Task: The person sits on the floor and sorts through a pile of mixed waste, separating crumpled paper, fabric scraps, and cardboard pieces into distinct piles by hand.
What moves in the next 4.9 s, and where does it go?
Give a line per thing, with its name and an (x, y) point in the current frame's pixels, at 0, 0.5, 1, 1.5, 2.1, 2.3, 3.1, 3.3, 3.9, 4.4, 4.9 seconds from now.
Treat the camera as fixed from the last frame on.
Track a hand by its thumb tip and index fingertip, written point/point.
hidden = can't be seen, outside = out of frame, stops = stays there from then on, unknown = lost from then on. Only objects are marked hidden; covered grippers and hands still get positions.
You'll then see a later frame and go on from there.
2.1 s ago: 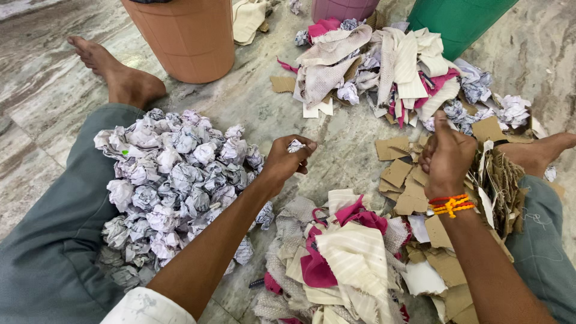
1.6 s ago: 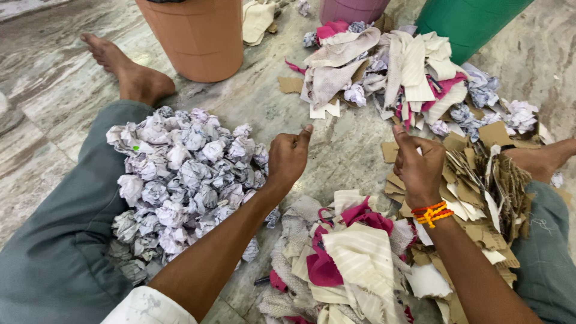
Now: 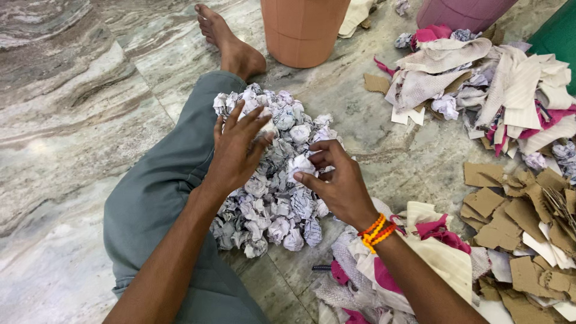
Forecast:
crumpled white paper ball: (301, 167) (282, 166) (274, 168) (275, 173) stops
left hand: (271, 140)/(270, 121) (263, 141)/(258, 132) (269, 144)/(257, 133) (268, 137)/(256, 124) (265, 133)/(255, 124) (266, 132)/(255, 123) (253, 113)/(237, 95) (245, 101)/(234, 90) (254, 111)/(226, 92) (234, 109)/(219, 91) (236, 100)/(221, 84)
right hand: (296, 174)/(310, 150) (284, 169)/(291, 165) (275, 180)/(274, 171) (291, 175)/(290, 169) (292, 206)/(332, 184) (284, 209)/(323, 186) (300, 208)/(327, 188) (297, 209)/(324, 188) (295, 200)/(332, 177) (304, 199)/(336, 176) (375, 181)/(397, 157)

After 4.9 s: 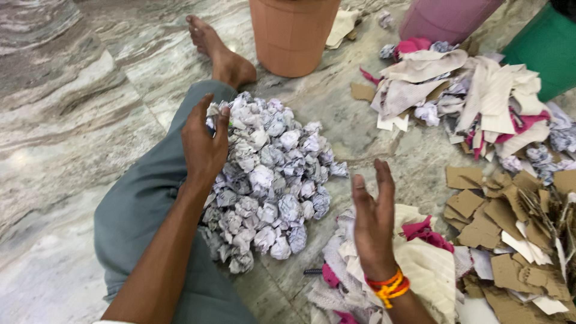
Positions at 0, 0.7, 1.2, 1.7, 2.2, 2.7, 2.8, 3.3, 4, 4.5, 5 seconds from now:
crumpled lavender-white paper ball: (428, 112) (428, 112) (428, 112) (428, 112) (453, 145) (432, 186) (431, 192) (434, 193) (466, 198) (477, 205) (489, 202)
white mesh fabric scrap: (402, 95) (402, 95) (402, 95) (402, 95) (409, 124) (390, 175) (390, 176) (401, 176) (510, 279) (488, 264) (472, 272)
pale pinkish fabric scrap: hidden hidden hidden (409, 93) (432, 123) (423, 138) stops
left hand: (226, 108)/(211, 93) (388, 179)/(388, 155) (400, 147)/(400, 117) (406, 124)/(396, 96) (399, 115)/(393, 111) (394, 167)/(386, 155) (396, 192)/(390, 165) (413, 158)/(401, 169) (549, 253)/(506, 269) (526, 310)/(482, 298) outside/(449, 303)
right hand: (359, 181)/(379, 159) (428, 175)/(436, 169) (429, 150)/(442, 135) (428, 129)/(445, 117) (446, 148)/(469, 139) (420, 185)/(434, 170) (417, 192)/(433, 172) (424, 196)/(434, 176) (451, 199)/(458, 182) (454, 209)/(468, 193) (475, 204)/(468, 198)

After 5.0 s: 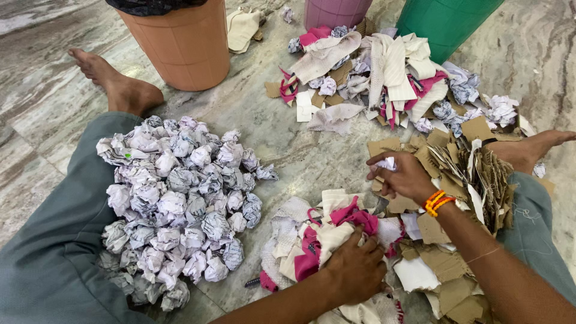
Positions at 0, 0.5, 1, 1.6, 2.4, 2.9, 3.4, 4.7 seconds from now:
crumpled lavender-white paper ball: (387, 164) hidden hidden (338, 167) (126, 140) (107, 169) (98, 149) hidden
white mesh fabric scrap: (389, 232) (393, 226) (371, 258) stops
left hand: (385, 289)/(373, 268) (415, 283)/(401, 239) (368, 194)/(366, 191) (344, 186)/(329, 147) (132, 153)/(116, 126) (125, 180)/(85, 171) (99, 166)/(81, 163) (321, 143)/(324, 121)
right hand: (374, 169)/(370, 164) (380, 126)/(387, 163) (369, 160)/(363, 133) (336, 139)/(329, 132) (298, 140)/(293, 143) (287, 141)/(283, 145) (292, 141)/(288, 146) (320, 177)/(329, 150)

